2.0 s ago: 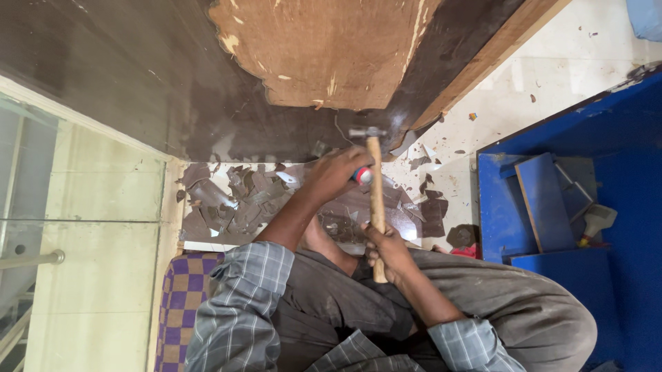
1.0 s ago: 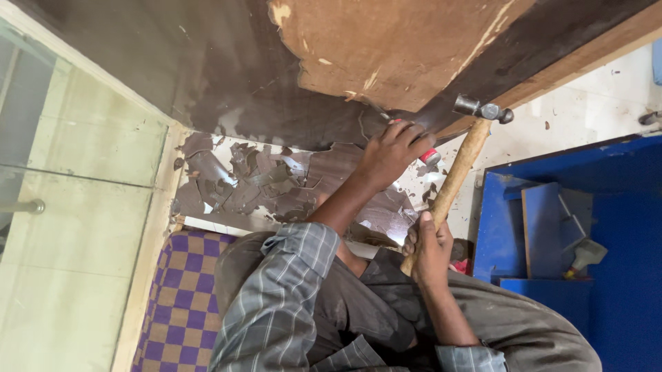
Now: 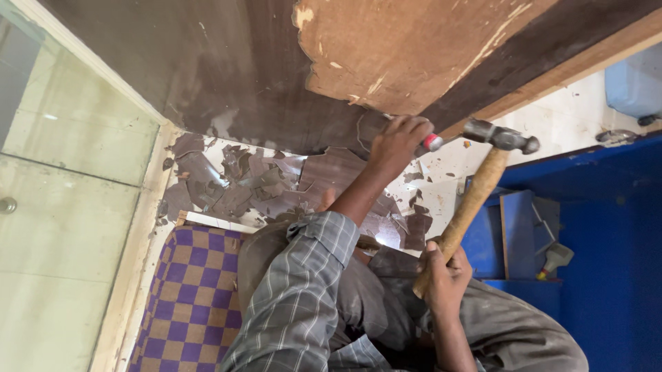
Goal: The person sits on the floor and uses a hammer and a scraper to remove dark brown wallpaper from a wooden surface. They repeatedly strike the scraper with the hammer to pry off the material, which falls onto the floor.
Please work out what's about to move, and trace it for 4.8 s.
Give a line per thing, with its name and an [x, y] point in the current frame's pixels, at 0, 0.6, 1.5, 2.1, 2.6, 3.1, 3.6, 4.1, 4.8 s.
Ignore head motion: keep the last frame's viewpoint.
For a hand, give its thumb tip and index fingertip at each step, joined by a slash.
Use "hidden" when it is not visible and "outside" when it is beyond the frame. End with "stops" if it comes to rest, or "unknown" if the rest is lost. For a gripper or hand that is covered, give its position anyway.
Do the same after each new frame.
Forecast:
ball-peen hammer with wooden handle: [470, 205] [478, 201] [465, 201] [466, 190] [503, 202] [473, 187] [453, 189] [444, 190] [425, 188]
scraper chisel with blue and red handle: [408, 129] [400, 131] [398, 125] [402, 123] [402, 121] [384, 125] [373, 148] [368, 153] [361, 159]
left hand: [417, 141]/[429, 126] [415, 150]/[422, 128] [414, 142]/[420, 121] [414, 138]/[424, 116] [407, 134]/[414, 117] [397, 143]/[403, 123] [383, 168]/[391, 155] [384, 171]/[379, 159] [376, 174]/[371, 163]
right hand: [432, 244]/[430, 245] [442, 247]/[449, 240] [449, 221]/[463, 231] [453, 219]/[463, 227] [462, 215]/[466, 222] [449, 214]/[457, 218] [441, 214]/[448, 218] [435, 216]/[441, 220] [420, 215]/[430, 218]

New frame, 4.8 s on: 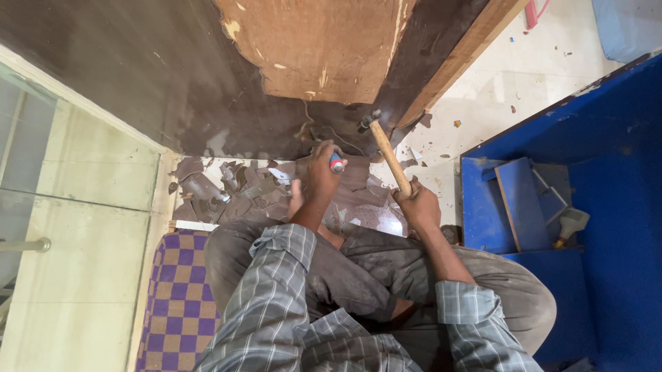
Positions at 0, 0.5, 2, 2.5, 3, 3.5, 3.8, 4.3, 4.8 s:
ball-peen hammer with wooden handle: [393, 165] [391, 165] [437, 168] [438, 171] [416, 180] [424, 183] [409, 187] [413, 190] [407, 190]
scraper chisel with blue and red handle: [328, 152] [327, 161] [351, 112] [351, 110] [350, 114] [348, 112] stops
left hand: [345, 162]/[337, 153] [341, 167]/[335, 159] [371, 126]/[366, 106] [371, 126]/[364, 101] [372, 130]/[364, 107] [370, 129]/[363, 105] [370, 129]/[364, 105] [367, 137]/[360, 112] [367, 130]/[361, 109]
right hand: [393, 192]/[405, 193] [391, 193]/[405, 195] [418, 195]/[421, 201] [414, 205]/[416, 207] [399, 206]/[404, 209] [406, 209]/[410, 213] [393, 212]/[398, 214] [399, 214]/[403, 215] [391, 214]/[396, 216]

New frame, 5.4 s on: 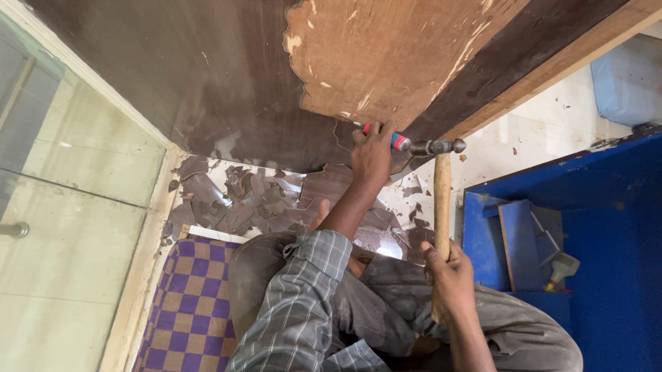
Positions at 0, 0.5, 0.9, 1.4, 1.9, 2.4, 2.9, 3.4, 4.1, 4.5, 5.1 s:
ball-peen hammer with wooden handle: [442, 224] [451, 222] [410, 226] [435, 223] [426, 224] [413, 218] [418, 217] [413, 198] [406, 216] [392, 239] [393, 242]
scraper chisel with blue and red handle: [374, 131] [369, 131] [361, 129] [363, 135] [361, 135] [355, 134] [353, 134] [353, 123] [352, 136] [374, 173] [366, 171]
left hand: [388, 145]/[390, 128] [385, 153]/[388, 127] [376, 146]/[382, 123] [375, 156]/[382, 131] [376, 158]/[381, 133] [367, 152]/[373, 133] [364, 149]/[367, 135] [366, 135]/[364, 115] [360, 151]/[358, 126] [385, 184]/[395, 174] [387, 188]/[398, 182]
right hand: [425, 244]/[428, 248] [429, 246]/[431, 248] [398, 248]/[402, 253] [413, 246]/[413, 248] [406, 251]/[409, 245] [402, 246]/[407, 243] [409, 237]/[418, 236] [407, 219]/[420, 220] [413, 235]/[424, 233] [408, 245]/[409, 237] [409, 251]/[410, 243]

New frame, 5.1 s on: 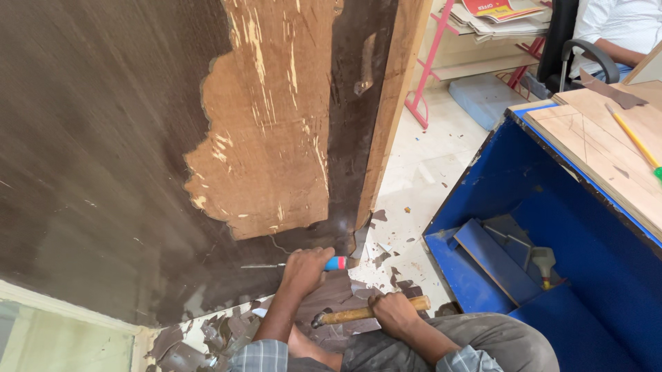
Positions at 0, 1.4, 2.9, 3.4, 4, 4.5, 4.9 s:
ball-peen hammer with wooden handle: [365, 312] [379, 252] [415, 240] [421, 240] [419, 242] [417, 241] [423, 237]
scraper chisel with blue and red handle: [298, 265] [293, 214] [322, 114] [321, 118] [321, 121] [321, 115] [326, 98]
left hand: [322, 269]/[326, 259] [325, 234]/[336, 231] [351, 153]/[366, 148] [348, 160]/[365, 155] [346, 164]/[364, 158] [350, 156]/[369, 146] [347, 128]/[372, 115]
right hand: [382, 312]/[379, 304] [383, 274]/[393, 274] [405, 263]/[405, 271] [408, 261]/[409, 269] stops

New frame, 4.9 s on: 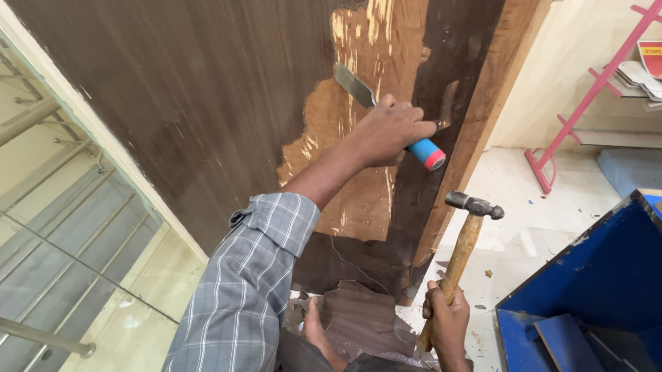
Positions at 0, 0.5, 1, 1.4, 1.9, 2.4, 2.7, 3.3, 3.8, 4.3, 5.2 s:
ball-peen hammer with wooden handle: [455, 269] [491, 216] [529, 218] [502, 200] [490, 216] [504, 235] [560, 273] [557, 354] [492, 325] [509, 319] [435, 255]
scraper chisel with blue and red handle: [385, 114] [391, 92] [388, 84] [401, 83] [400, 79] [337, 204] hidden hidden hidden hidden [324, 261]
left hand: [399, 143]/[422, 136] [417, 121]/[434, 106] [418, 110]/[427, 96] [429, 110]/[441, 91] [432, 105]/[439, 92] [346, 230]/[361, 218] [364, 294]/[375, 283] [379, 321]/[386, 310] [380, 319]/[385, 307] [372, 307]/[373, 296] [338, 255]/[333, 246]
right hand: [432, 283]/[432, 291] [451, 244]/[453, 250] [468, 246]/[482, 231] [467, 232]/[470, 227] [458, 241]/[464, 230] [471, 251]/[476, 249] [494, 264]/[493, 263] [503, 275]/[485, 275] [468, 278]/[466, 282] [488, 283]/[497, 267] [415, 244]/[419, 250]

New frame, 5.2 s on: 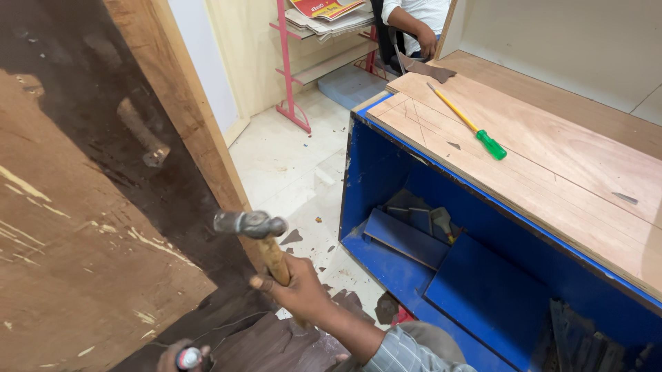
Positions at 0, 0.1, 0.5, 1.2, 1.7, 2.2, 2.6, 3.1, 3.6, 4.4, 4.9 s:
ball-peen hammer with wooden handle: [279, 271] [269, 286] [265, 319] [268, 352] [259, 364] [253, 361] [253, 359] [252, 362] [251, 362] outside outside
scraper chisel with blue and red handle: [187, 359] [171, 354] [212, 350] [221, 330] [213, 366] [218, 369] outside [212, 371] outside outside outside
left hand: [198, 336]/[185, 333] [194, 336]/[181, 333] [250, 356]/[222, 337] [233, 359]/[195, 317] [215, 342]/[211, 334] [213, 349]/[213, 344] [204, 347]/[214, 346] [214, 346]/[219, 345] [212, 345]/[209, 338] [193, 359]/[186, 346] [197, 354]/[190, 332]
right hand: [253, 281]/[264, 277] [245, 293]/[256, 290] [242, 316]/[252, 316] [248, 356]/[257, 345] [235, 353]/[245, 347] [231, 358]/[237, 345] [234, 352]/[241, 338] [227, 360]/[234, 344] [226, 357]/[235, 337] outside/[227, 369] outside/[221, 371]

